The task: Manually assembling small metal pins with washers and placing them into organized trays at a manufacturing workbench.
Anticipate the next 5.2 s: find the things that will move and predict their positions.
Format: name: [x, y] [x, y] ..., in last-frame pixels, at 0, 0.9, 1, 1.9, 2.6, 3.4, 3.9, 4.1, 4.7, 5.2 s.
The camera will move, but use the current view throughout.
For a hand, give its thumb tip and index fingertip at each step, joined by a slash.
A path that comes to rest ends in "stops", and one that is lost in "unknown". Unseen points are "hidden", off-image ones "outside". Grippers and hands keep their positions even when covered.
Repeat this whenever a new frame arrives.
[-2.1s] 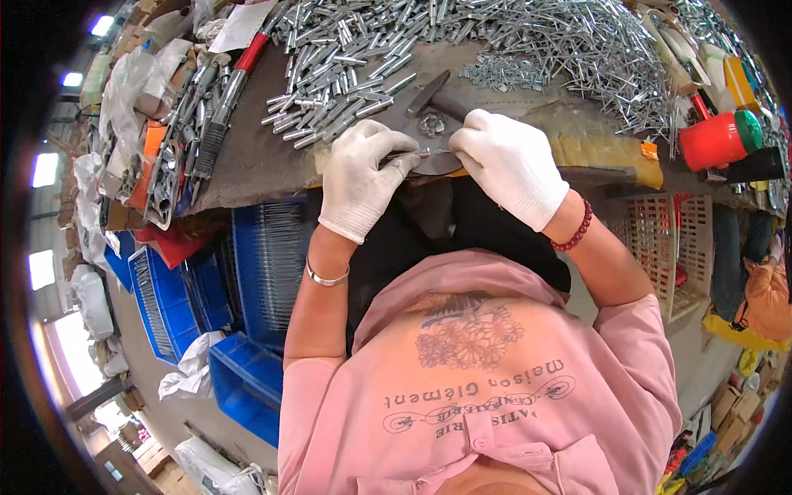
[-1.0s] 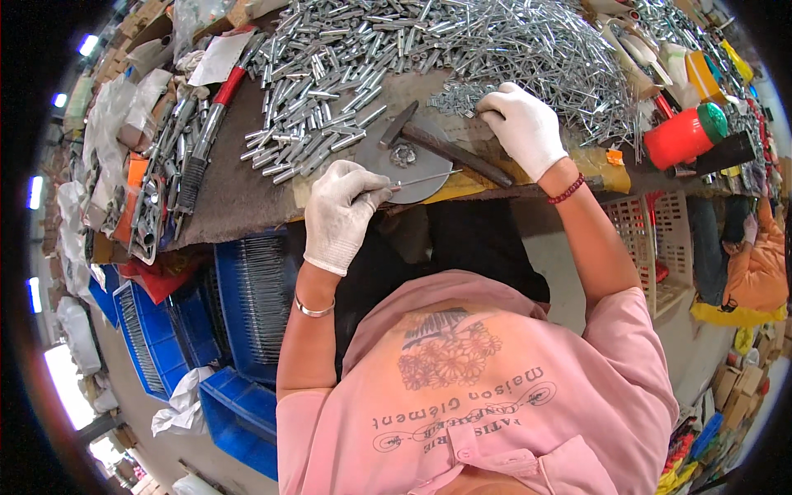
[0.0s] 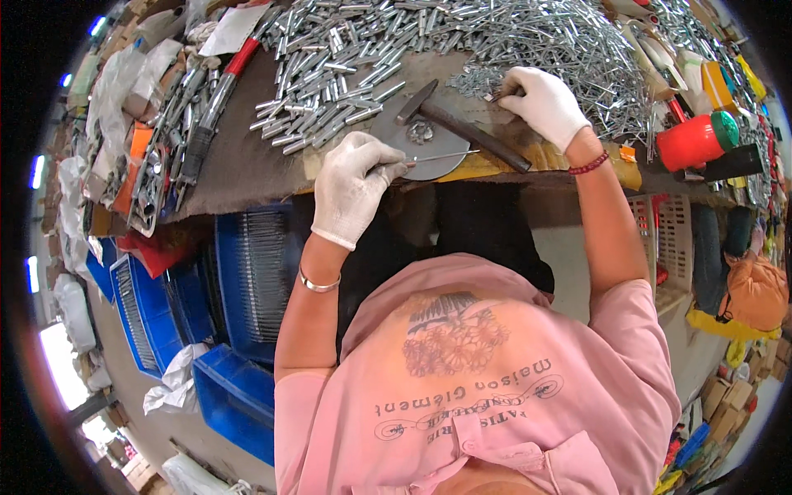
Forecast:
hammer with dark wooden handle: [460, 127] [460, 127] [460, 127] [443, 120] [451, 128] stops
metal pin with cylindrical sleeve: [423, 160] [415, 162] [423, 159] [419, 162] [400, 193] hidden hidden hidden hidden hidden
left hand: [401, 165]/[397, 158] [400, 165]/[400, 157] [401, 166]/[399, 157] [399, 172]/[397, 159] [404, 200]/[381, 170] [253, 330]/[251, 331] [235, 330]/[238, 330] [201, 302]/[202, 302] [338, 137]/[333, 123] [326, 135]/[329, 122]
right hand: [502, 99]/[509, 91] [442, 153]/[432, 135] [475, 135]/[464, 110] [474, 157]/[457, 131] [418, 238]/[415, 221] [434, 231]/[418, 216] [439, 227]/[424, 213] [441, 228]/[425, 214] [454, 229]/[448, 223] [569, 105]/[568, 102]

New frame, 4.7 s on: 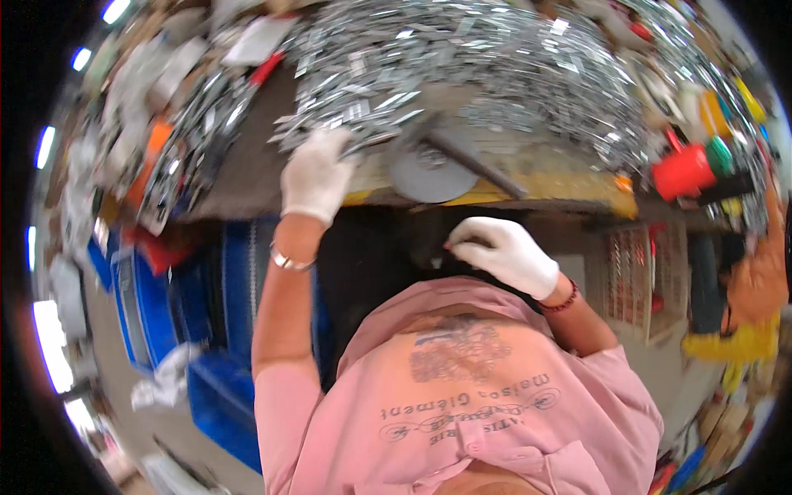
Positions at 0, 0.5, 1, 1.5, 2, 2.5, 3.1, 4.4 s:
cylindrical metal sleeve: hidden [345, 154] [408, 176] [406, 182] [416, 184] stops
thin metal pin: hidden hidden hidden hidden [447, 183] [437, 184] [455, 183] [430, 185]
left hand: [352, 155]/[349, 141] [344, 152]/[346, 140] [406, 180]/[402, 168] [405, 187]/[403, 173] [414, 188]/[412, 176] stops
right hand: [459, 250]/[453, 243] [571, 136]/[570, 133] [562, 132]/[566, 128] [569, 132]/[573, 131] [474, 178]/[471, 172] [468, 185]/[465, 183] [524, 143]/[522, 135] [439, 170]/[415, 143]

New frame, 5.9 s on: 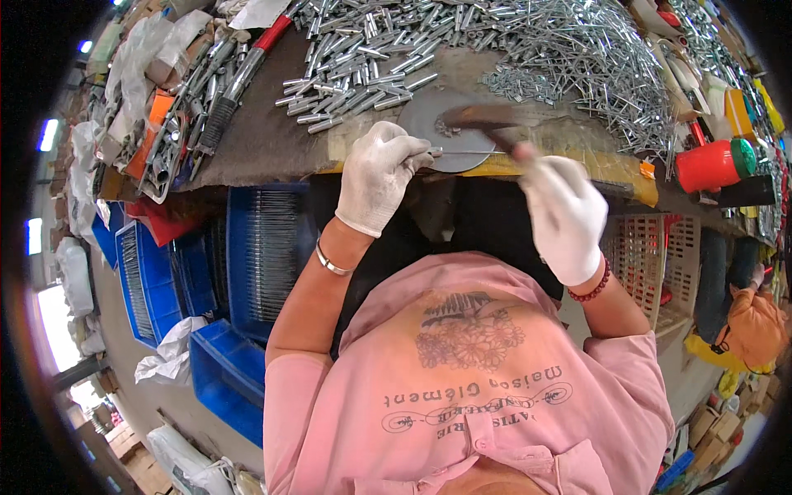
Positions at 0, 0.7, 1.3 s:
hammer with dark wooden handle: [495, 129] [469, 117] [473, 123]
thin metal pin: [470, 152] [461, 161] [442, 195]
left hand: [423, 158]/[422, 146] [427, 161]/[425, 148] [424, 181]/[406, 148]
right hand: [530, 180]/[511, 149] [486, 167]/[489, 157] [451, 221]/[450, 210]

